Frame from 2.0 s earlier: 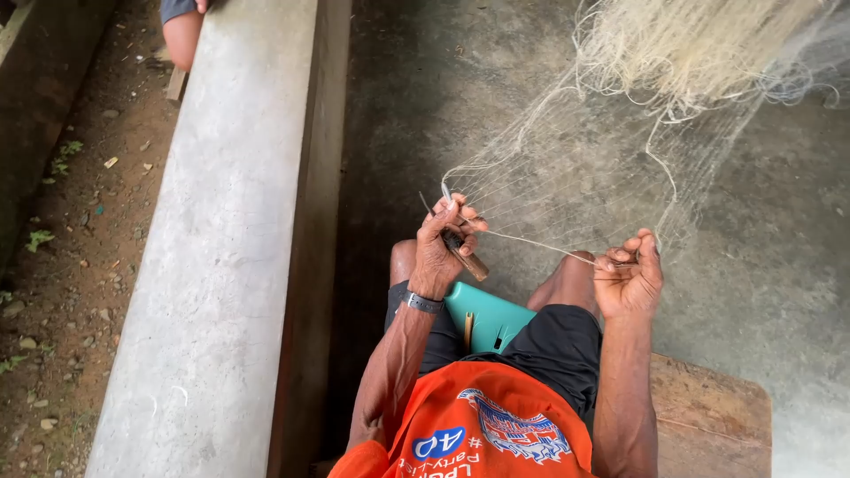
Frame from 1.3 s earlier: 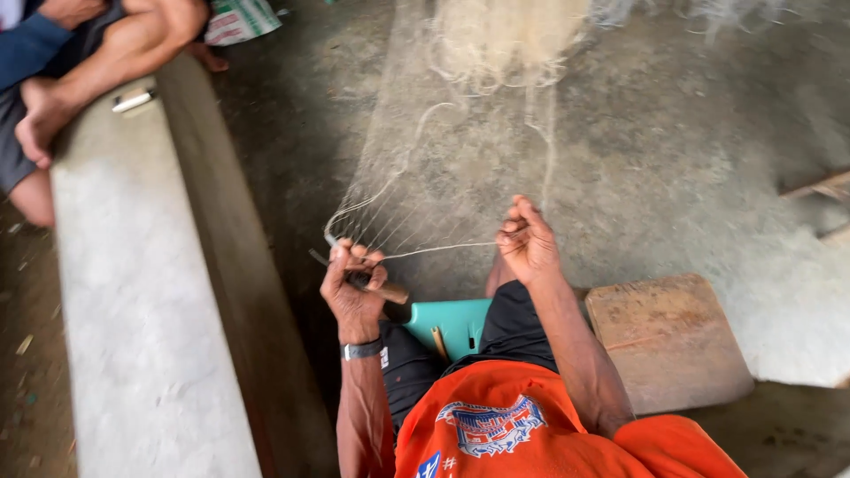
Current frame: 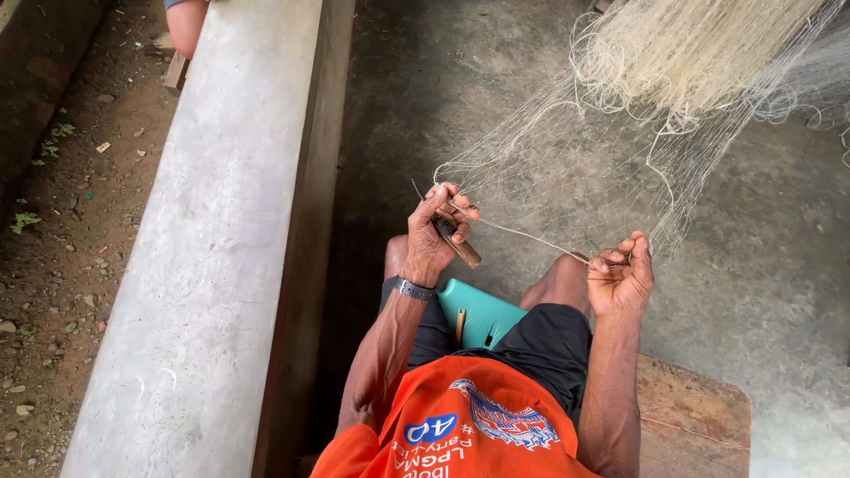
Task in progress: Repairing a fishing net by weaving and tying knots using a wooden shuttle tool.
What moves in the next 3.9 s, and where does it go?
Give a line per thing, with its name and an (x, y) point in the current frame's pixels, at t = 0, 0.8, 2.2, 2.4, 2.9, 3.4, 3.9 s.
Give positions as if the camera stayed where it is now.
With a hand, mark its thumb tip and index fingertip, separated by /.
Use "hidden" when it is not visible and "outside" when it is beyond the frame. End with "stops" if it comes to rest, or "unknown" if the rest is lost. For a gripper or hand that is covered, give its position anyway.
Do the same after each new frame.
pale nylon fishing net: (618, 119) (619, 121) (624, 123) (623, 123) (621, 125) (627, 130) (568, 160)
small knife with wooden handle: (445, 230) (445, 230) (445, 227) (444, 227) (440, 225) (442, 222) (409, 196)
left hand: (441, 189)/(452, 189) (442, 190)/(452, 189) (442, 189)/(453, 188) (441, 188)/(452, 187) (435, 186)/(447, 180) (435, 182)/(448, 180) (400, 159)/(411, 154)
right hand: (644, 243)/(638, 233) (645, 244)/(639, 232) (647, 244)/(641, 234) (646, 244)/(640, 234) (641, 242)/(635, 232) (644, 244)/(639, 233) (623, 252)/(621, 239)

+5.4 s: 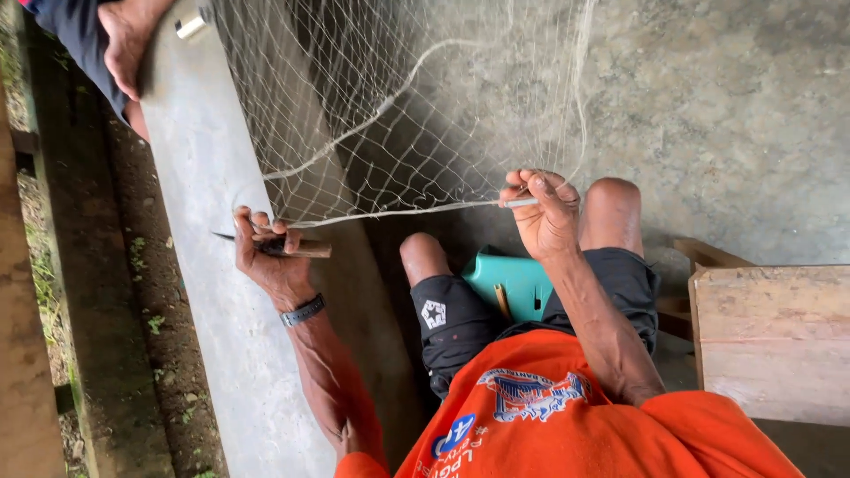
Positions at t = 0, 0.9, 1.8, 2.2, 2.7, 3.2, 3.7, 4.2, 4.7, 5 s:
pale nylon fishing net: (412, 106) (384, 105) (506, 131) (474, 143) (465, 162) (516, 155) (492, 161) (493, 178) (496, 183) (486, 186)
small knife with wooden handle: (274, 244) (281, 243) (431, 236) (425, 243) (407, 245) (442, 266) (445, 266) (446, 280) (446, 284) (445, 287)
left hand: (239, 221)/(244, 213) (248, 212)/(258, 204) (426, 204)/(424, 198) (423, 213)/(420, 208) (406, 209)/(402, 205) (440, 258)/(458, 258) (441, 251)/(463, 269) (436, 258)/(466, 277) (437, 263)/(462, 281) (435, 266)/(458, 287)
right hand: (535, 181)/(527, 173) (468, 208)/(466, 198) (520, 211)/(523, 200) (478, 235)/(480, 212) (473, 245)/(477, 231) (463, 240)/(469, 223) (460, 248)/(463, 231) (462, 262)/(460, 241) stops

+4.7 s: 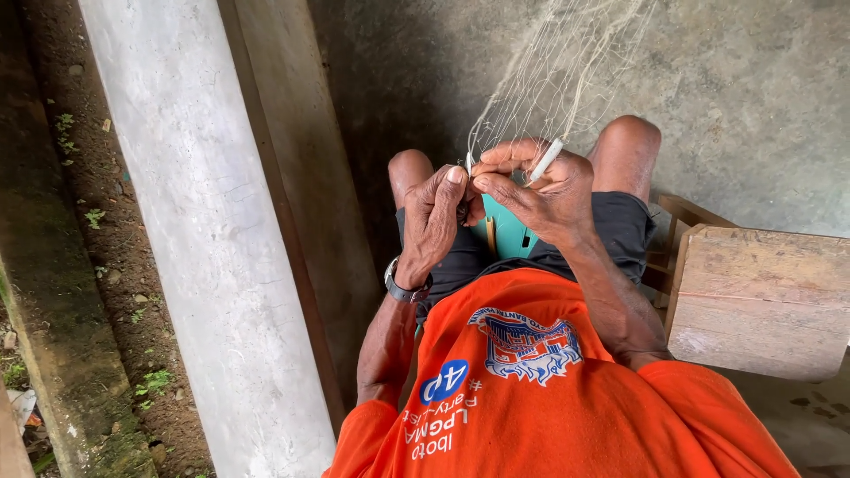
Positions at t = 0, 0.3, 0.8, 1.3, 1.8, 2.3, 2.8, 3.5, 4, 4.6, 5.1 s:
pale nylon fishing net: (551, 77) (539, 78) (540, 80) (537, 80) (543, 82) (537, 77) (652, 61) (665, 95) (644, 95) (588, 93) (593, 87)
small knife with wooden handle: (465, 197) (466, 199) (460, 202) (458, 200) (463, 207) (459, 239) (446, 199) (489, 207) (539, 171) (500, 181) (495, 179)
left hand: (458, 170)/(483, 195) (459, 172)/(479, 201) (453, 177)/(476, 202) (449, 174)/(482, 190) (460, 183)/(481, 213) (465, 206)/(487, 247) (435, 166)/(456, 191) (488, 172)/(499, 177) (558, 119)/(566, 117) (525, 152)/(499, 145) (511, 141)/(500, 135)
right hand: (480, 177)/(488, 152) (483, 174)/(490, 151) (475, 181)/(480, 160) (473, 186)/(478, 164) (478, 185)/(482, 165) (472, 163)/(480, 154) (628, 150)/(621, 138) (659, 159)/(652, 149) (635, 186)/(631, 169) (575, 164)/(587, 153) (594, 152)/(606, 146)

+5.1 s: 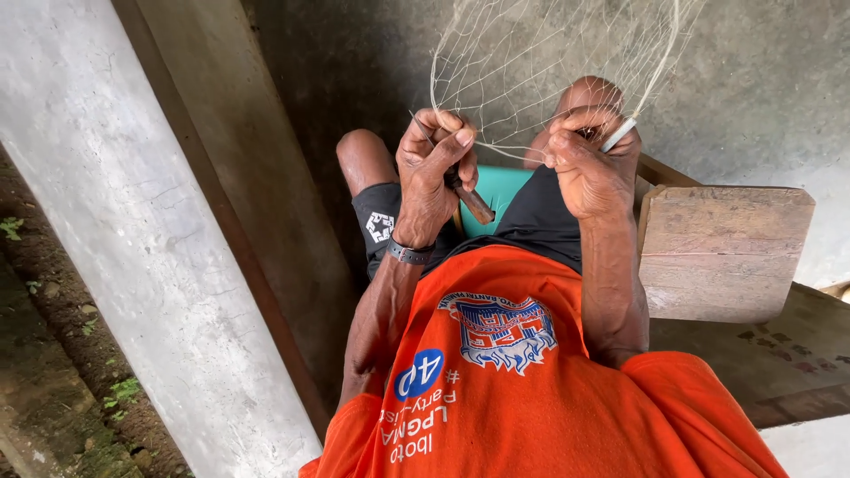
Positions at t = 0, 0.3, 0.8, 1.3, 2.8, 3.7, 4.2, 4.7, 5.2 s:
pale nylon fishing net: (551, 66) (495, 50) (519, 53) (510, 49) (510, 51) (528, 52) (501, 62) (536, 50) (553, 56)
small knife with wooden handle: (453, 177) (459, 183) (439, 171) (420, 191) (387, 146) (442, 185) (438, 196) (421, 197) (450, 181)
left hand: (466, 134)/(453, 127) (474, 142)/(457, 144) (436, 135)/(447, 112) (419, 158)/(437, 150) (395, 95)/(401, 99) (437, 158)/(458, 171) (431, 175)/(456, 199) (408, 177)/(438, 210) (449, 158)/(455, 187)
right hand: (555, 137)/(567, 129) (506, 134)/(472, 98) (487, 139)/(482, 140) (460, 145)/(457, 137) (482, 143)/(493, 134) (464, 155)/(479, 146) (458, 167)/(469, 159) (471, 149)/(482, 146) (462, 182)/(472, 180)

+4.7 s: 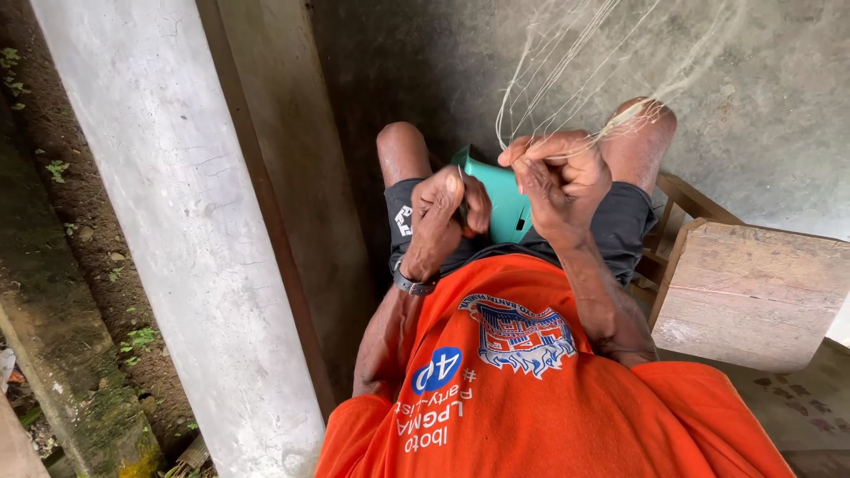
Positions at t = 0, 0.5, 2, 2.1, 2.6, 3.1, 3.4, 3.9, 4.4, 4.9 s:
pale nylon fishing net: (604, 69) (623, 78) (561, 65) (538, 58) (546, 65) (537, 73) (518, 74) (583, 49) (481, 48) (483, 62)
small knife with wooden handle: (464, 199) (495, 188) (451, 166) (444, 168) (441, 171) (429, 170) (408, 178) (446, 184) (415, 176) (409, 161)
left hand: (455, 178)/(478, 214) (499, 166)/(499, 195) (473, 131)/(468, 95) (466, 135)/(465, 103) (468, 142)/(457, 130) (462, 141)/(450, 130) (441, 147)/(429, 135) (463, 123)/(495, 120) (424, 134)/(425, 128) (423, 118)/(424, 120)
right hand: (521, 158)/(532, 157) (509, 191)/(519, 191) (548, 140)/(535, 106) (521, 144)/(503, 106) (488, 152)/(496, 129) (497, 163)/(492, 160) (486, 168)/(474, 166) (489, 187)/(477, 187) (466, 142)/(450, 114) (461, 164)/(461, 139)

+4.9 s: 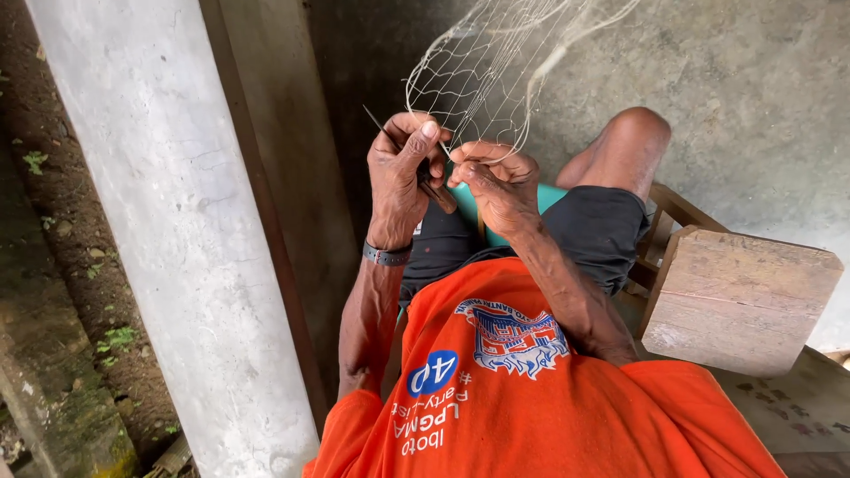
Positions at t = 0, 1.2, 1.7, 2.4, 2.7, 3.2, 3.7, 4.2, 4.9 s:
pale nylon fishing net: (491, 73) (499, 78) (494, 81) (496, 83) (492, 86) (507, 78) (494, 80) (522, 82) (501, 83)
small knife with wooden handle: (416, 167) (411, 183) (411, 184) (410, 184) (414, 189) (418, 205) (408, 181) (424, 184) (431, 190)
left hand: (432, 126)/(431, 127) (403, 179)/(420, 182) (413, 175)/(427, 171) (410, 176)/(428, 181) (409, 181)/(428, 197) (423, 198)/(440, 219) (410, 181)/(425, 180) (430, 186)/(438, 179) (442, 186)/(442, 185)
right hand: (465, 171)/(466, 147) (438, 175)/(436, 160) (436, 176)/(433, 160) (432, 181)/(429, 165) (434, 183)/(427, 175) (440, 172)/(440, 172) (468, 179)/(462, 155) (464, 178)/(460, 166) (458, 187)/(452, 174)

